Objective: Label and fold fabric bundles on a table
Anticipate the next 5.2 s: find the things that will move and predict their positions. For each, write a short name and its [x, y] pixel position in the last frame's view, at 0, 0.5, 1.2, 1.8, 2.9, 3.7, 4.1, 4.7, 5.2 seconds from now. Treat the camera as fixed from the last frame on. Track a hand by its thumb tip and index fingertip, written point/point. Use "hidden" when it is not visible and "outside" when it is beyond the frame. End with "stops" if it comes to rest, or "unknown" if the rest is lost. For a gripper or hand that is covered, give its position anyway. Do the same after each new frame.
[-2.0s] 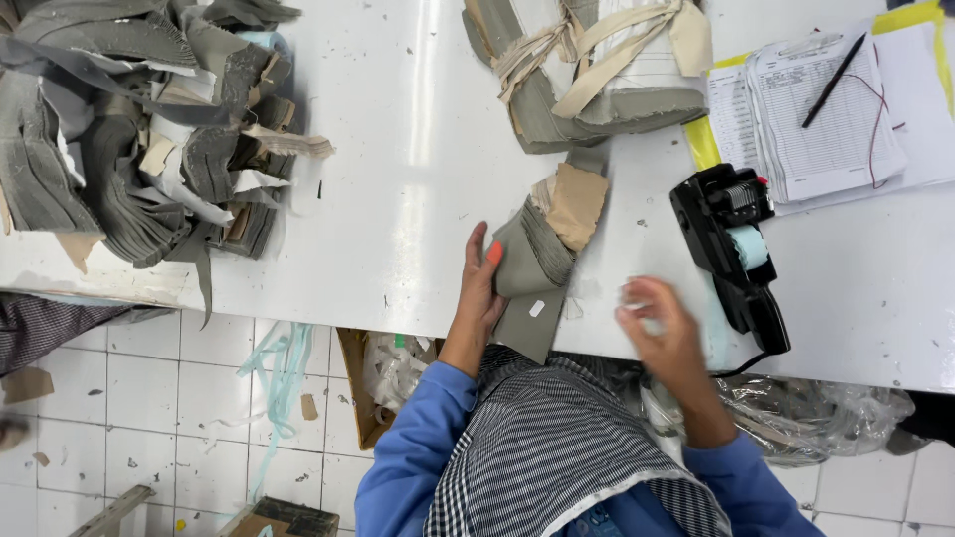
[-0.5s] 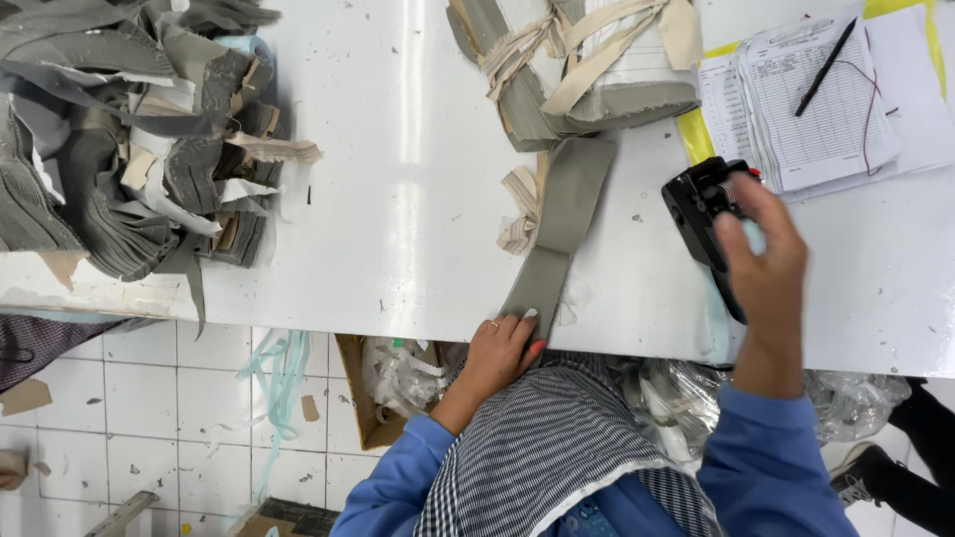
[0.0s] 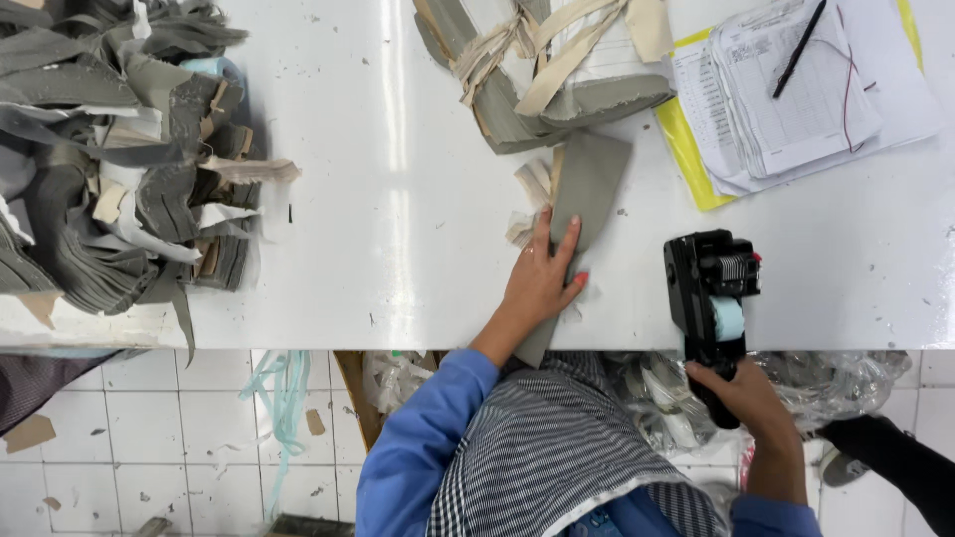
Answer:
small bundle of grey fabric strips: [567, 246] [586, 240] [579, 242] [571, 243] stops
black label gun: [712, 310] [680, 360] [615, 338] [636, 348] [609, 330] [618, 337] [626, 332] [601, 337] [597, 338]
left hand: [583, 273]/[575, 221] [558, 339]/[541, 312] [551, 329]/[535, 321] [544, 318]/[527, 315] [529, 299]/[505, 293] [497, 275]/[481, 277] [507, 277]/[488, 284] [544, 324]/[516, 319] [548, 353]/[528, 319]
right hand: [687, 368]/[697, 364] [660, 424]/[672, 414] [645, 408]/[640, 356] [650, 416]/[655, 366] [628, 395]/[630, 359] [635, 404]/[642, 358] [645, 405]/[649, 364] [615, 392]/[621, 360] [624, 402]/[630, 361]

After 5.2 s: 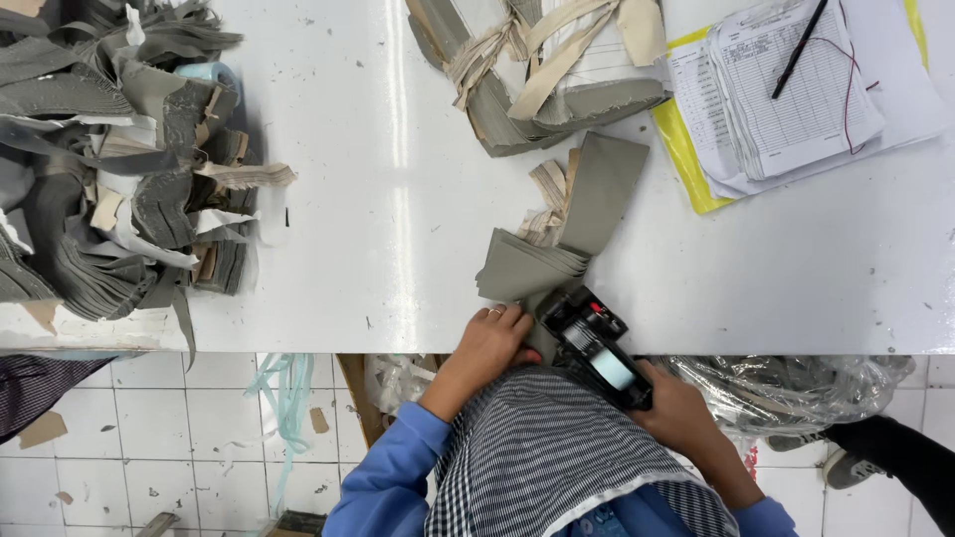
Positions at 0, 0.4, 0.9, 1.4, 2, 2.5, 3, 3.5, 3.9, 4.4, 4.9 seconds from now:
black label gun: [594, 345] [591, 346] [593, 350] [615, 353] [619, 340] [607, 344] [599, 351] [599, 358] [613, 362] [613, 344] [608, 341]
left hand: [544, 359]/[524, 325] [546, 351]/[523, 330] [544, 355]/[522, 329] [537, 327]/[521, 328] [501, 291]/[480, 289] [495, 291]/[480, 289] [467, 271]/[460, 275] [523, 267]/[493, 235] [547, 343]/[526, 319] [520, 306]/[499, 298] [510, 308]/[490, 297]
right hand: [621, 408]/[627, 366] [612, 403]/[620, 359] [614, 415]/[622, 366] [635, 423]/[638, 369] [639, 411]/[644, 364] [624, 410]/[632, 359] [618, 410]/[625, 374] [627, 419]/[622, 372] [644, 430]/[637, 386] [627, 409]/[633, 365] [622, 408]/[631, 361]

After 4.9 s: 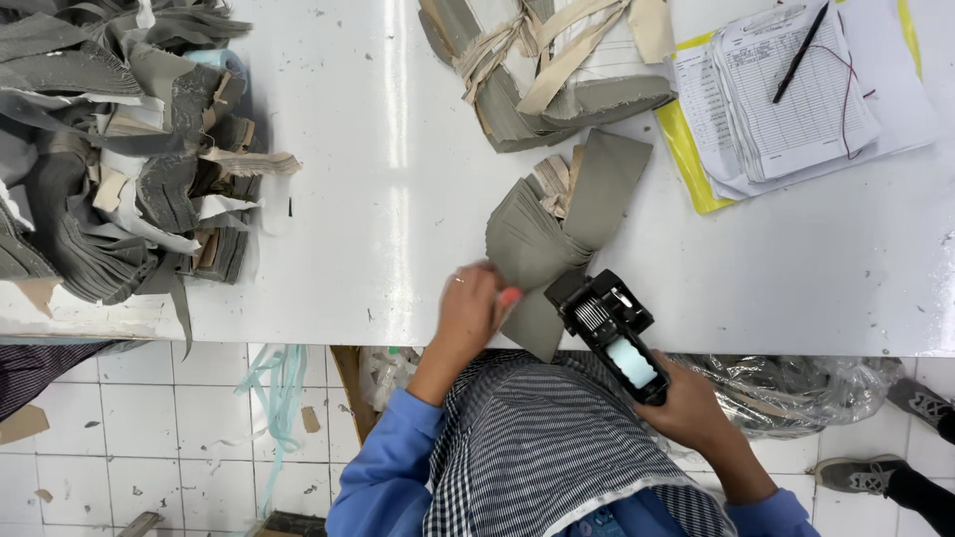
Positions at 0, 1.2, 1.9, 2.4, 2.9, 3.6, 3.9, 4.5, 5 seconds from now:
black label gun: [612, 334] [627, 332] [598, 342] [611, 350] [622, 344] [587, 339] [609, 335] [590, 343] [630, 354]
left hand: [518, 296]/[497, 287] [521, 286]/[505, 290] [544, 348]/[526, 317] [534, 320]/[522, 316] [533, 307]/[516, 306] [545, 346]/[521, 322] [503, 276]/[483, 281] [481, 268]/[474, 266] [527, 309]/[517, 306]
right hand: [626, 400]/[634, 354] [641, 404]/[647, 375] [628, 413]/[626, 363] [633, 417]/[637, 376] [640, 414]/[641, 360] [610, 399]/[616, 354] [632, 404]/[634, 353] [618, 404]/[616, 358] [651, 428]/[657, 398]

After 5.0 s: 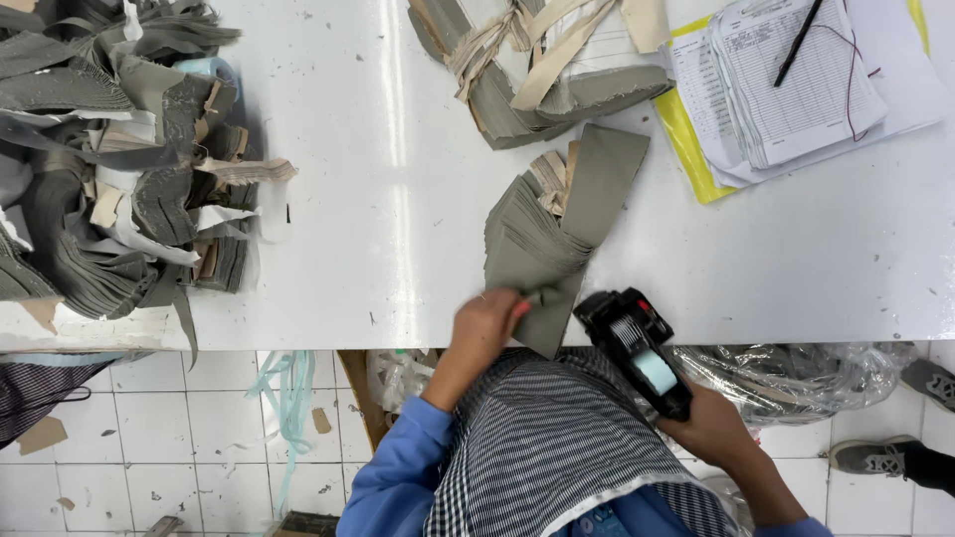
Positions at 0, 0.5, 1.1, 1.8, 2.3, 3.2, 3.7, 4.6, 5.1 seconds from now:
black label gun: [634, 349] [629, 341] [616, 333] [606, 337] [601, 338] [603, 337] [612, 344] [618, 357] [608, 338]
left hand: [528, 307]/[518, 305] [538, 309]/[519, 313] [492, 269]/[481, 269] [533, 314]/[516, 306] [535, 326]/[512, 314] [514, 298]/[491, 297] [517, 296]/[499, 296] [548, 342]/[523, 318] [499, 280]/[487, 281]
right hand: [657, 423]/[663, 392] [647, 412]/[652, 380] [641, 402]/[642, 355] [626, 399]/[632, 358] [614, 399]/[625, 358] [621, 402]/[629, 354] [627, 409]/[634, 371] [656, 429]/[648, 362] [631, 408]/[634, 363]

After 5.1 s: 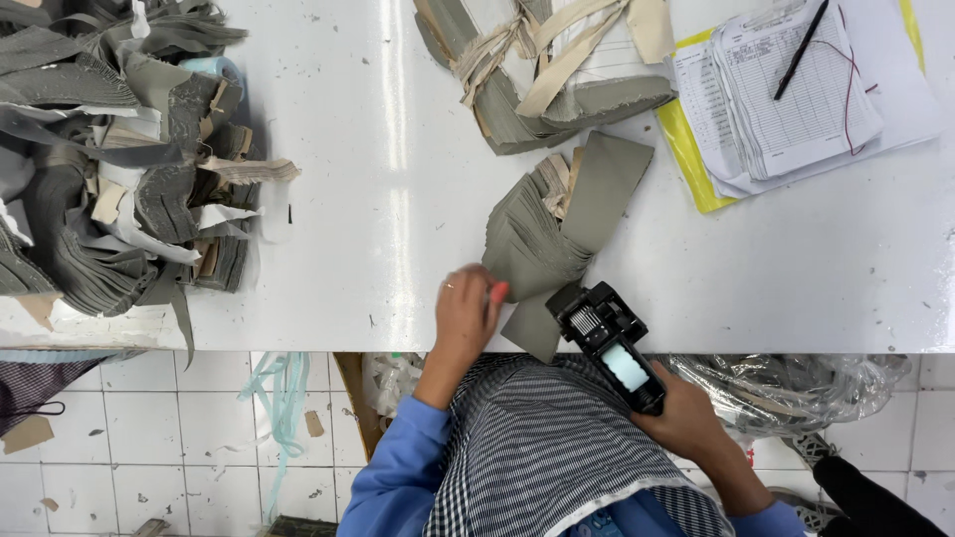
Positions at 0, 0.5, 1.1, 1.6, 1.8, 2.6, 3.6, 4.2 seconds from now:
black label gun: [609, 345] [610, 343] [587, 341] [587, 346] [616, 340] [622, 346] [588, 347] [631, 358]
left hand: [503, 285]/[491, 286] [487, 278]/[478, 278] [545, 350]/[520, 320] [539, 348]/[518, 317] [517, 296]/[501, 300] [529, 317]/[517, 327] [538, 346]/[520, 335] [514, 308]/[517, 311]
right hand: [632, 415]/[635, 370] [633, 415]/[636, 362] [615, 403]/[619, 358] [608, 411]/[617, 369] [634, 412]/[642, 370] [643, 419]/[648, 392] [619, 417]/[618, 369] [647, 431]/[654, 406]

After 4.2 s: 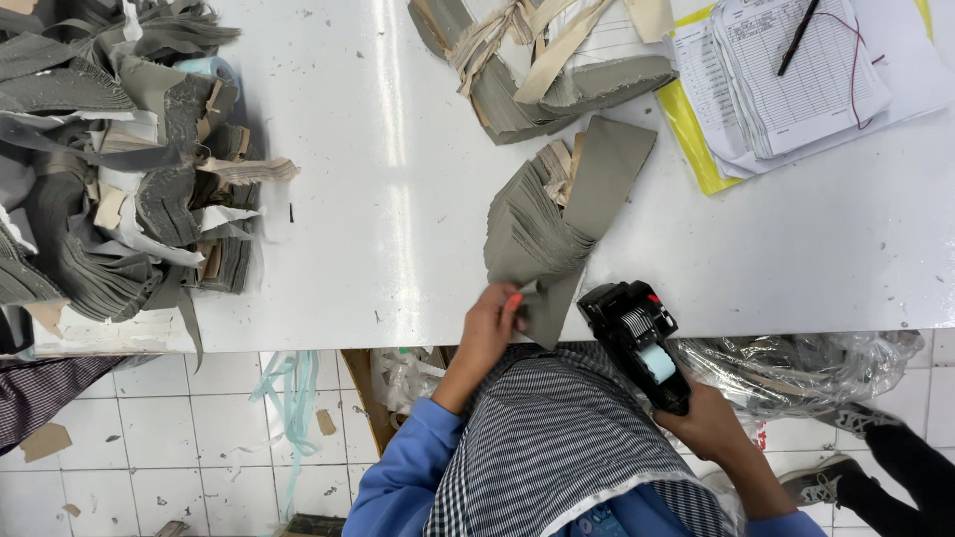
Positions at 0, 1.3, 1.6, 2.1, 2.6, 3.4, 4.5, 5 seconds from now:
small bundle of grey fabric strips: [564, 228] [559, 229] [563, 230] [561, 226] [565, 229] [568, 231] [600, 226] [603, 229]
black label gun: [637, 343] [604, 341] [610, 339] [644, 349] [635, 341] [783, 275] [818, 230] [818, 230]
left hand: [517, 297]/[521, 300] [533, 320]/[523, 323] [497, 287]/[496, 281] [530, 318]/[522, 320] [490, 283]/[486, 278] [507, 220]/[486, 197] [581, 324]/[569, 308] [607, 152]/[594, 137]
right hand: [656, 415]/[662, 390] [634, 413]/[633, 371] [633, 410]/[640, 367] [669, 427]/[671, 394] [652, 412]/[659, 360] [752, 327]/[781, 323] [624, 247]/[623, 229] [634, 169]/[656, 142]

